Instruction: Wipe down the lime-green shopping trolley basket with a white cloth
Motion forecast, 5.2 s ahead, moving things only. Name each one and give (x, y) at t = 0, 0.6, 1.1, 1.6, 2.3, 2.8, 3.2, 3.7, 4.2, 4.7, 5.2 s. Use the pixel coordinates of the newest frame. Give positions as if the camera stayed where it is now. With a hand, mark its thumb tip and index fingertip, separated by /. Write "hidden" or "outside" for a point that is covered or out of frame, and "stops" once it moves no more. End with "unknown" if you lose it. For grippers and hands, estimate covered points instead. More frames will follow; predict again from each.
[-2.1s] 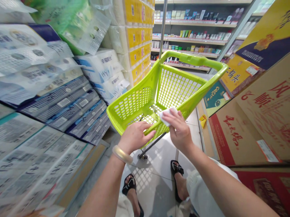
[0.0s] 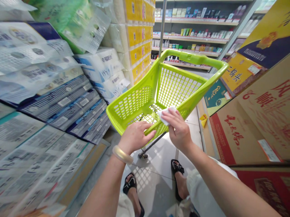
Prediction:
white cloth: (167, 116) (161, 119) (168, 114) (173, 111) (160, 120) (167, 114) (167, 113) (180, 104) (179, 103) (178, 104) (166, 111)
left hand: (155, 131)/(153, 131) (154, 132)/(153, 131) (155, 131)/(154, 130) (155, 131)/(154, 130) (154, 132)/(153, 131) (155, 132)/(154, 130) (155, 131)/(154, 130) (150, 131)/(151, 130) (156, 124)/(154, 118) (155, 124)/(153, 120) (152, 124)/(150, 121)
right hand: (169, 123)/(159, 118) (167, 125)/(156, 120) (171, 121)/(160, 116) (173, 119)/(163, 114) (166, 125)/(155, 122) (171, 121)/(160, 116) (171, 120)/(161, 116) (180, 113)/(170, 108) (178, 112)/(168, 106) (178, 112)/(168, 106) (171, 116)/(161, 112)

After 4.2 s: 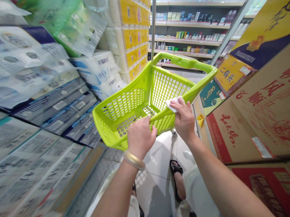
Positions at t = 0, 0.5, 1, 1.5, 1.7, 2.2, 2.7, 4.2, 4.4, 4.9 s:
white cloth: (174, 104) (174, 105) (162, 112) (158, 116) (175, 104) (171, 107) (161, 113) (171, 106) (162, 112) (157, 116)
left hand: (152, 126)/(150, 120) (152, 126)/(150, 122) (149, 125)/(147, 122) (147, 126)/(146, 125) stops
right hand: (174, 113)/(164, 108) (174, 113)/(164, 108) (167, 118)/(157, 114) (165, 119)/(154, 116) (174, 113)/(164, 109) (172, 115)/(162, 111) (167, 119)/(156, 116) (172, 114)/(161, 111) (167, 118)/(156, 115) (164, 119)/(153, 117)

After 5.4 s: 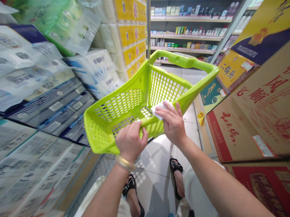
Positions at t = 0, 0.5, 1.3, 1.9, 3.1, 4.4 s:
lime-green shopping trolley: (144, 102) (144, 102) (137, 116) (144, 151) outside outside
white cloth: (160, 110) (167, 105) (145, 133) (149, 184) hidden hidden
left hand: (143, 128)/(142, 126) (137, 128)/(137, 129) (125, 146)/(125, 148) (121, 198)/(122, 194) outside outside
right hand: (166, 116)/(155, 113) (165, 116)/(155, 111) (146, 141)/(134, 140) (154, 197)/(134, 195) unknown

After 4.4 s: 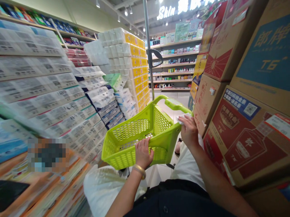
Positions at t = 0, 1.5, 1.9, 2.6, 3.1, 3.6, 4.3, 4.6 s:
white cloth: (184, 118) (176, 123) (179, 121) (164, 131) (164, 131) (163, 132) (178, 123) (165, 130)
right hand: (182, 124)/(174, 121) (178, 126)/(171, 125) (179, 127)/(172, 124) (167, 136)/(159, 135) (167, 136)/(159, 134) (166, 136)/(159, 135) (177, 129)/(170, 125) (168, 135)/(160, 133)

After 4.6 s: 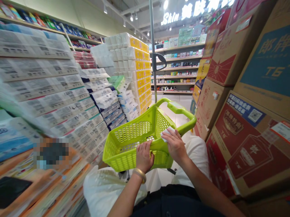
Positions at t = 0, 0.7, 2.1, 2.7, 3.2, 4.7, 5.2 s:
lime-green shopping trolley: (147, 136) (147, 136) (147, 136) (147, 136) (147, 137) (152, 128) (154, 128)
white cloth: (167, 133) (177, 126) (167, 133) (174, 127) (173, 128) (184, 128) (183, 129)
left hand: (150, 153)/(152, 141) (150, 153)/(152, 141) (150, 153)/(152, 141) (151, 153)/(152, 141) (152, 153)/(152, 141) (162, 139)/(161, 128) (172, 143)/(173, 132)
right hand: (170, 138)/(162, 136) (177, 132)/(170, 129) (169, 138)/(161, 135) (175, 132)/(168, 129) (174, 133)/(167, 131) (184, 130)/(179, 130) (184, 132)/(178, 130)

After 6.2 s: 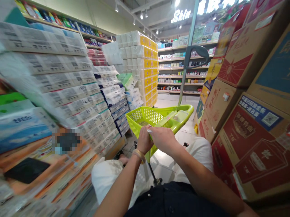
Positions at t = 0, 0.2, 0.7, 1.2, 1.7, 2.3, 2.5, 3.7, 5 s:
lime-green shopping trolley: (156, 122) (154, 122) (150, 124) stops
white cloth: (150, 131) (153, 132) (152, 140) (154, 141) (159, 140) (166, 134) (158, 140) (160, 140) (161, 136)
left hand: (154, 136)/(154, 129) (155, 138)/(153, 131) (153, 141)/(150, 134) (151, 141)/(149, 135) (152, 141)/(150, 135) stops
right hand: (152, 133)/(151, 135) (154, 133)/(155, 137) (155, 142)/(150, 145) (158, 147)/(150, 145) (162, 147)/(155, 145) (167, 142)/(160, 138) (163, 148)/(155, 145) (164, 148)/(156, 145) (164, 140)/(157, 138)

